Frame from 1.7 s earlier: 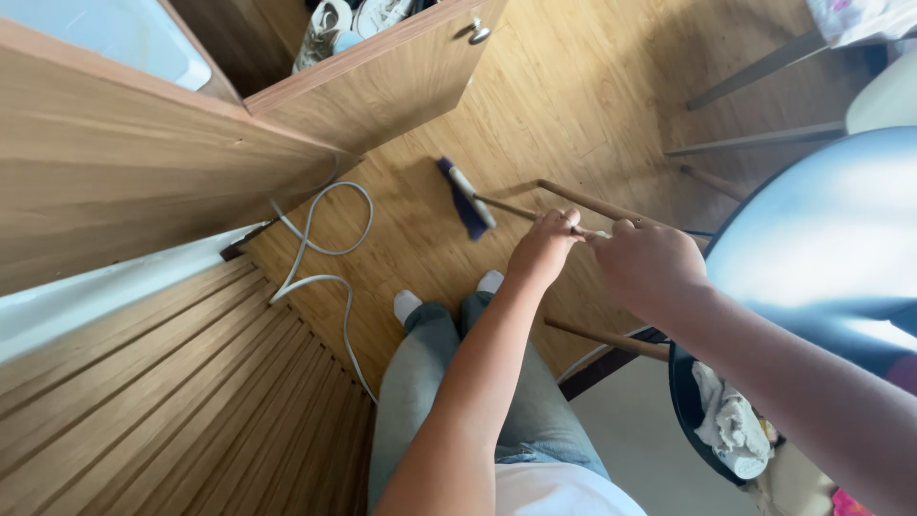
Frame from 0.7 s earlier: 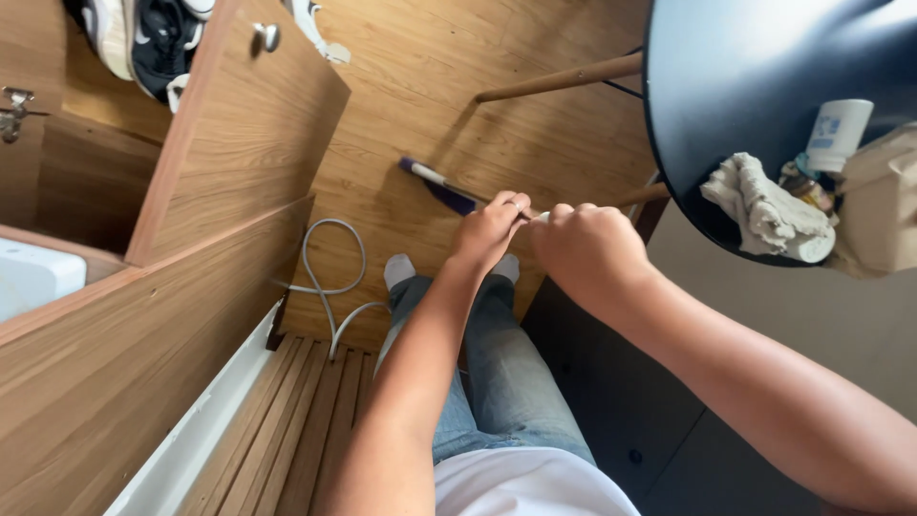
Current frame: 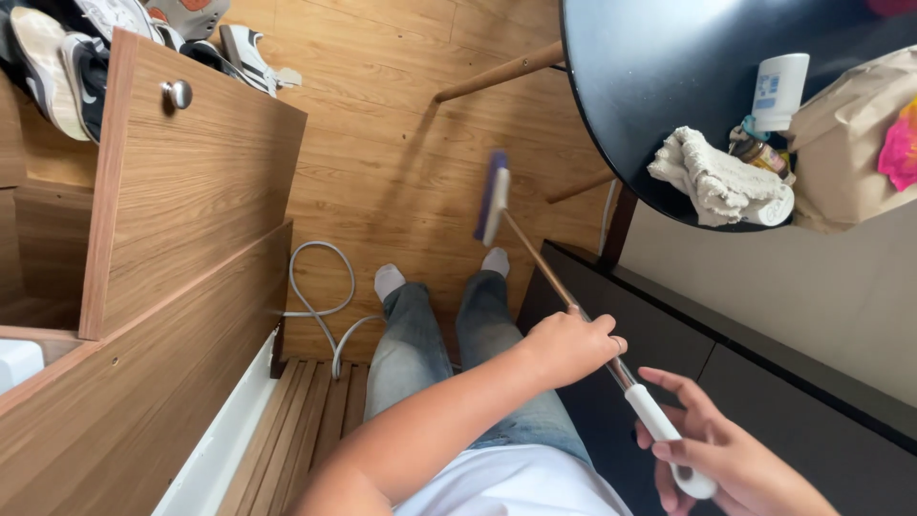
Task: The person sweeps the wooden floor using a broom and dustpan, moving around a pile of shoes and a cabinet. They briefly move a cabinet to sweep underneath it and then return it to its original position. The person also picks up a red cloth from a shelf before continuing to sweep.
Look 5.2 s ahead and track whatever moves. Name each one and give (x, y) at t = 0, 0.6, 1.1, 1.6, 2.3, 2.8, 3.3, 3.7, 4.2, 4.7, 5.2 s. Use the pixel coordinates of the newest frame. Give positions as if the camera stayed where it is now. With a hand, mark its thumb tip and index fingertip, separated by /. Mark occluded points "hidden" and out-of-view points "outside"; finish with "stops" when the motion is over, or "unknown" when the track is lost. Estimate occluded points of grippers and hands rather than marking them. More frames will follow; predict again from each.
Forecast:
broom with purple bristles and metal handle: (552, 277) (518, 253) (474, 254) (452, 189) (463, 223) (548, 182) (557, 194) (574, 182) (515, 196) (442, 199) (326, 133)
left hand: (596, 345)/(608, 341) (488, 248)/(497, 255) (423, 299)/(419, 287) (402, 229)/(403, 231) (434, 345)/(420, 315) (515, 267)/(510, 247) (536, 290)/(522, 284) (549, 266)/(538, 255) (479, 289)/(473, 270) (391, 300)/(386, 278) (271, 232)/(262, 207)
right hand: (661, 448)/(643, 372) (476, 267)/(483, 272) (453, 263)/(452, 277) (394, 198)/(393, 209) (421, 291)/(419, 300) (507, 229)/(520, 229) (540, 234)/(534, 244) (557, 214)/(548, 227) (491, 244)/(479, 262) (404, 261)/(424, 255) (294, 192)/(289, 194)

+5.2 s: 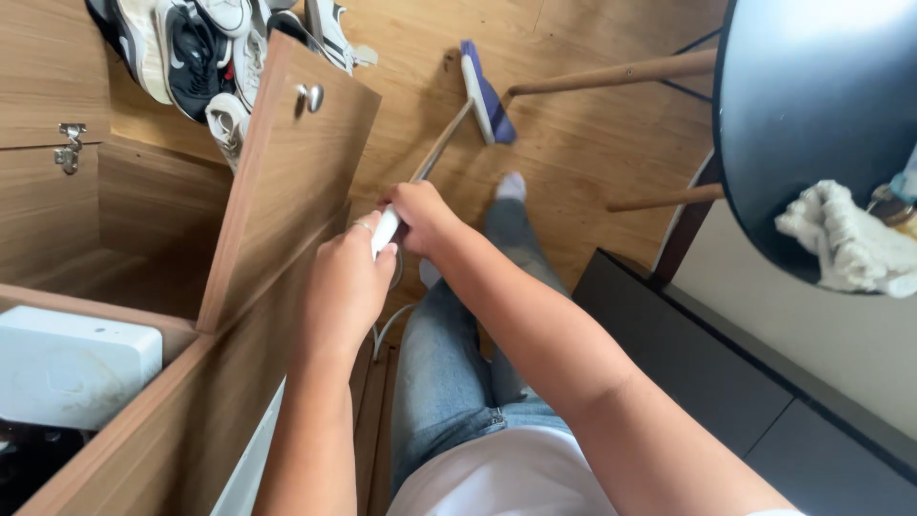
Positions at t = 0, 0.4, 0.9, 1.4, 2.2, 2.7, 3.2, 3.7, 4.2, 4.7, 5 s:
broom with purple bristles and metal handle: (438, 148) (526, 3) outside outside outside outside outside (506, 25) outside outside outside
wooden cabinet door with metal knob: (287, 172) (287, 172) (287, 172) (287, 172) (287, 172) (287, 172) (287, 172) (313, 158) (308, 164) (304, 160) (299, 168)
left hand: (391, 254)/(377, 223) (523, 150)/(498, 99) (535, 81)/(532, 56) outside (523, 36)/(524, 34) outside (458, 24)/outside (394, 87)/(388, 45) (387, 47)/(390, 41) (345, 14)/(337, 15) outside
right hand: (390, 197)/(384, 199) (481, 98)/(478, 102) (528, 65)/(532, 70) (431, 17)/(429, 22) (531, 55)/(529, 58) outside outside (570, 62)/(565, 67) outside outside outside

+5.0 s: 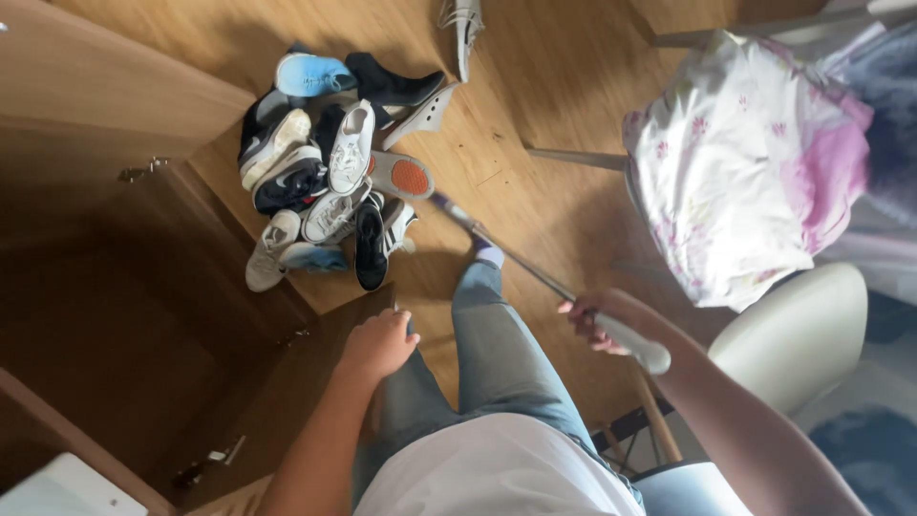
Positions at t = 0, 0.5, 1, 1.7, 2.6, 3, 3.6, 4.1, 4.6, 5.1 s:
broom with purple bristles and metal handle: (537, 272) (582, 170) (569, 216) (624, 108) (619, 86) (641, 100) (636, 65) (636, 73) (592, 94) (592, 94)
left hand: (413, 343)/(403, 321) (435, 311)/(423, 297) (430, 296)/(416, 288) (517, 315)/(498, 310) (501, 356)/(488, 354) (497, 351)/(487, 346) (492, 350)/(481, 347) (496, 351)/(486, 348) (482, 373)/(477, 366) (445, 414)/(443, 405)
right hand: (572, 315)/(583, 312) (619, 198)/(626, 197) (625, 229)/(619, 231) (706, 109)/(704, 116) (744, 61)/(723, 80) (732, 134)/(726, 125) (750, 91)/(739, 81) (726, 110)/(724, 71) (605, 103)/(590, 54) (501, 182)/(479, 155)

